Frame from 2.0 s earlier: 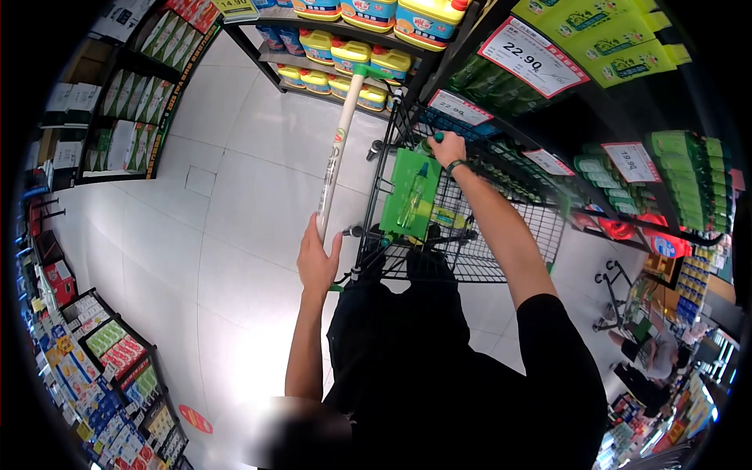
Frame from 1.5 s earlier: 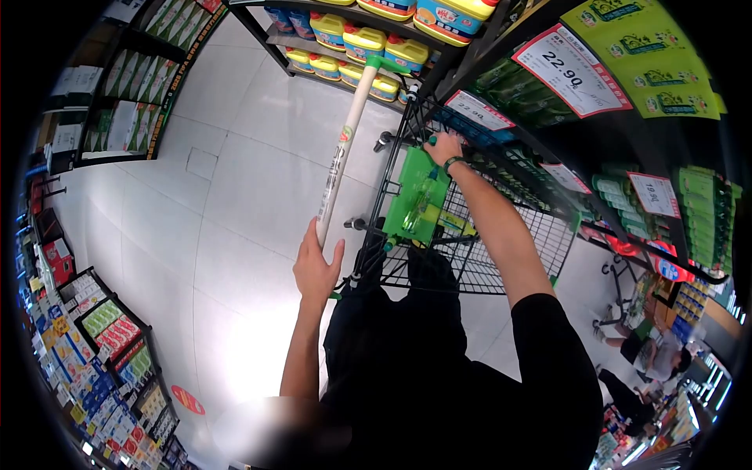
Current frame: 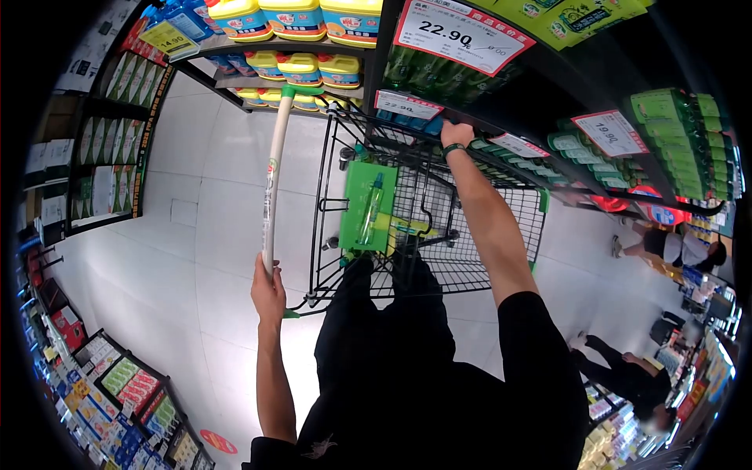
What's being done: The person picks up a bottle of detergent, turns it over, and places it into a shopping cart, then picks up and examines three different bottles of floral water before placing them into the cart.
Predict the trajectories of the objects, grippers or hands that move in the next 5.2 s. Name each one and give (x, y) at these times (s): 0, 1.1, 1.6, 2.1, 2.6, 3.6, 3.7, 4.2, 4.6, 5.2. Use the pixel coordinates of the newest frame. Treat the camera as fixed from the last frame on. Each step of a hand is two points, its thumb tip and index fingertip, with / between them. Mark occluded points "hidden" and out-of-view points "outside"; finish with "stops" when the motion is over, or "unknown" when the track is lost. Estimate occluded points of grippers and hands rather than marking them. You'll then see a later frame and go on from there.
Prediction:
black wire shopping cart with green trim: (417, 211) (425, 273) stops
blue floral water spray bottle: (436, 125) (457, 312) (411, 320) (410, 301) (420, 288) (402, 337) (401, 335) (397, 330) (406, 281) (367, 212)
left hand: (274, 270)/(264, 251) (428, 312)/(455, 290) (382, 321)/(422, 337) (382, 315)/(423, 321) (414, 346)/(402, 295) (395, 326)/(404, 267) (393, 325)/(404, 267) (385, 318)/(403, 266) (406, 309)/(399, 264) (367, 228)/(359, 207)
right hand: (443, 115)/(453, 113) (510, 280)/(505, 266) (425, 308)/(413, 279) (402, 346)/(417, 292) (389, 344)/(425, 292) (395, 409)/(373, 348) (388, 413)/(369, 348) (382, 407)/(366, 342) (377, 341)/(403, 290) (382, 341)/(385, 308)

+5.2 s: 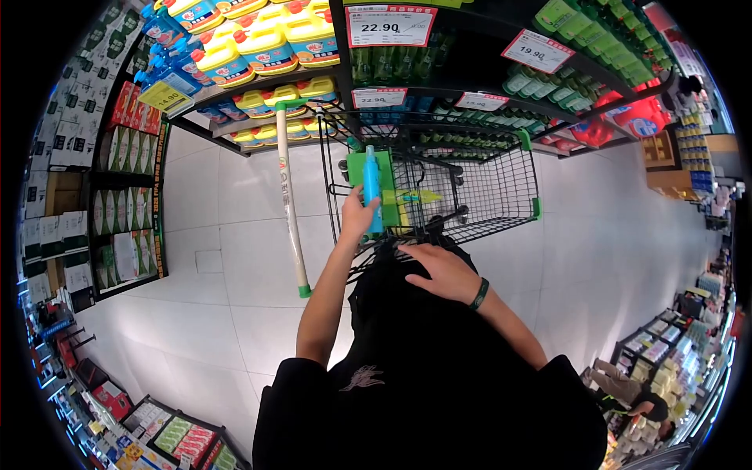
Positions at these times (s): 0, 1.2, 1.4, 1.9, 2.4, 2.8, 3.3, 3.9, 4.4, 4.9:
black wire shopping cart with green trim: (417, 188) (417, 188) (415, 193) (405, 206) (393, 257) (361, 324) (317, 373) (288, 382) (284, 368) (279, 365)
blue floral water spray bottle: (372, 190) (299, 363) stops
yellow-green floral water bottle: (412, 196) (412, 196) (412, 196) (412, 196) (412, 196) (412, 196) (412, 196) (412, 196) (306, 339) (303, 359)
left hand: (376, 201)/(365, 187) (305, 220)/(290, 206) (299, 242)/(282, 231) (297, 257)/(288, 244) (279, 303)/(272, 293) (281, 370)/(277, 363) (299, 430)/(294, 425) (312, 440)/(310, 439) stops
right hand: (410, 277)/(405, 247) (416, 270)/(407, 250) (408, 274)/(400, 260) (406, 296)/(402, 284) (420, 335)/(418, 327) (428, 388)/(432, 380) (396, 406)/(393, 397) (315, 340)/(317, 339) (288, 349)/(291, 342) (286, 347)/(289, 350)

